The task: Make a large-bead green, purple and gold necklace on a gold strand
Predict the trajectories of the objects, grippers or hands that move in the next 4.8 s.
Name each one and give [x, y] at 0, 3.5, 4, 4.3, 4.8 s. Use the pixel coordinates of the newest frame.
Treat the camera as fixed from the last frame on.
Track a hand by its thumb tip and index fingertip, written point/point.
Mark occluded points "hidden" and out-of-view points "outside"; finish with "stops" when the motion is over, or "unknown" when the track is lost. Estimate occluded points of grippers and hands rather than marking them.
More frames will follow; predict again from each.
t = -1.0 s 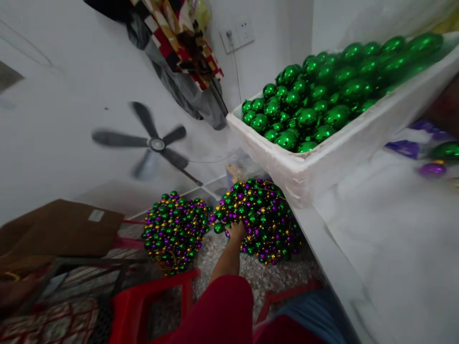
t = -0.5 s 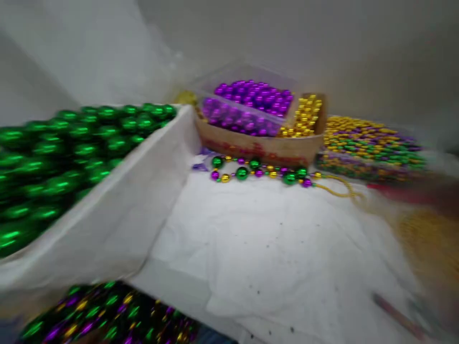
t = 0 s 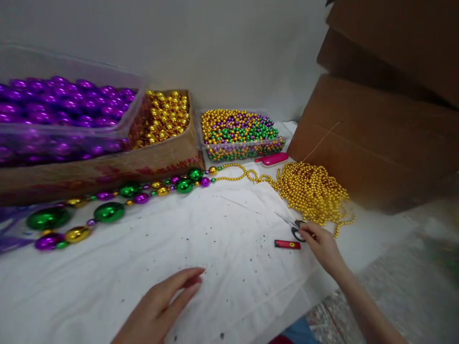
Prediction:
right hand: [301, 232]/[299, 235] [311, 331]/[303, 331] [317, 332]/[307, 315] unknown

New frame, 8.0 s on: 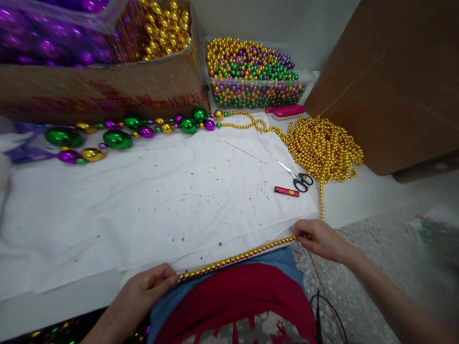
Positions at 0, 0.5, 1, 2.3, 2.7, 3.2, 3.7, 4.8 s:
gold bead strand: [238, 258] [229, 199] [224, 190] [229, 186] [226, 169] [222, 171] [218, 172] [208, 188]
left hand: [185, 276]/[175, 292] [164, 214]/[164, 220] [172, 193]/[185, 188] [178, 172]/[188, 166] [157, 161]/[167, 151] [251, 181]/[252, 189] [227, 193]/[211, 199] [167, 186]/[178, 179]
right hand: [303, 239]/[302, 244] [283, 190]/[284, 193] [271, 180]/[273, 184] [285, 178]/[284, 182] [284, 167]/[289, 175] [271, 164]/[279, 175] [279, 179]/[285, 189] [322, 180]/[319, 183]

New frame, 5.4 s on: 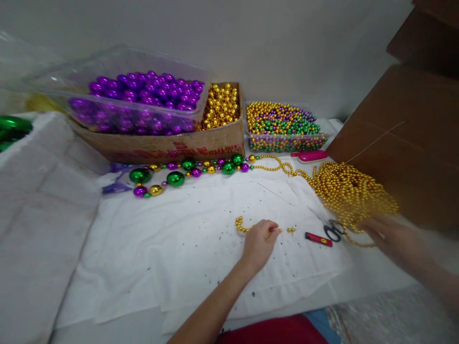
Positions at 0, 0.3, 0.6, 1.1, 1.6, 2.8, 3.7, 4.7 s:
gold bead strand: [245, 229] [255, 221] [267, 232] [254, 239] [250, 242] [255, 239] [227, 233] [230, 234]
left hand: [277, 231]/[278, 228] [289, 229]/[291, 234] [269, 214]/[271, 215] [245, 214]/[246, 205] [221, 245]/[226, 238] [256, 230]/[256, 232] [258, 213]/[259, 219] [262, 223]/[262, 230]
right hand: [365, 227]/[359, 226] [366, 232]/[360, 231] [359, 238]/[353, 237] [243, 253]/[240, 254] [280, 235]/[280, 243] [274, 209]/[271, 213] [261, 214]/[260, 219] [263, 223]/[264, 228]

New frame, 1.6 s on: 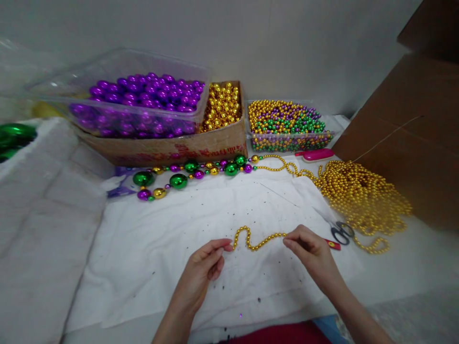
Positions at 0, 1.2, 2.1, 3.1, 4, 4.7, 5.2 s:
gold bead strand: [255, 247] [260, 244] [231, 238] [234, 239] [253, 248] stops
left hand: [225, 251]/[230, 243] [261, 234]/[260, 236] [263, 217]/[263, 223] [267, 227]/[267, 235] [262, 224]/[266, 221] [239, 222]/[250, 211] [251, 219]/[250, 222]
right hand: [286, 240]/[286, 248] [279, 211]/[276, 215] [265, 218]/[264, 223] [268, 228]/[269, 233] [269, 231]/[258, 234] [254, 220]/[252, 224] [255, 215]/[255, 220]

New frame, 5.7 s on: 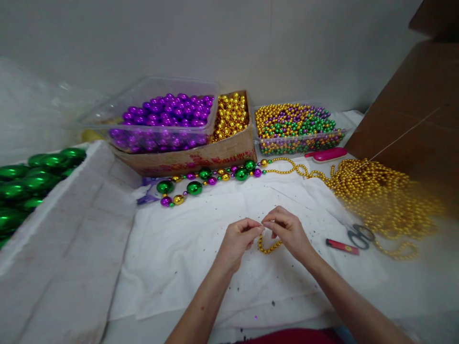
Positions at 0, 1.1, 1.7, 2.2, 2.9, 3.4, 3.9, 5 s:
gold bead strand: [267, 250] [264, 251] [265, 252] [274, 246] [266, 251] [264, 248] [260, 242] [271, 220]
left hand: [264, 228]/[263, 230] [264, 236]/[264, 239] [264, 236]/[269, 238] [266, 234]/[270, 240] [246, 241]/[246, 247] [234, 217]/[236, 220] [311, 233]/[317, 228] [257, 235]/[256, 245]
right hand: [265, 222]/[261, 226] [269, 232]/[265, 234] [271, 235]/[266, 239] [276, 225]/[276, 229] [283, 219]/[285, 226] [308, 205]/[303, 199] [315, 236]/[309, 238] unknown

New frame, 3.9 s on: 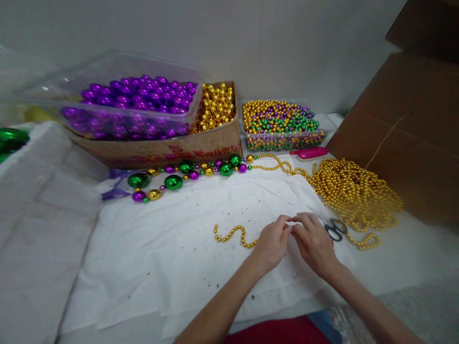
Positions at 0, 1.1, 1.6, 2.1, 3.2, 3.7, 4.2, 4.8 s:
gold bead strand: [242, 239] [255, 217] [236, 234] [252, 225] [249, 256] [236, 263] [245, 253] [262, 242]
left hand: [292, 228]/[298, 223] [239, 231]/[238, 241] [214, 250]/[210, 261] [248, 248]/[251, 259] [222, 267]/[219, 275] [273, 262]/[274, 261] [262, 236]/[268, 235] [262, 252]/[267, 252]

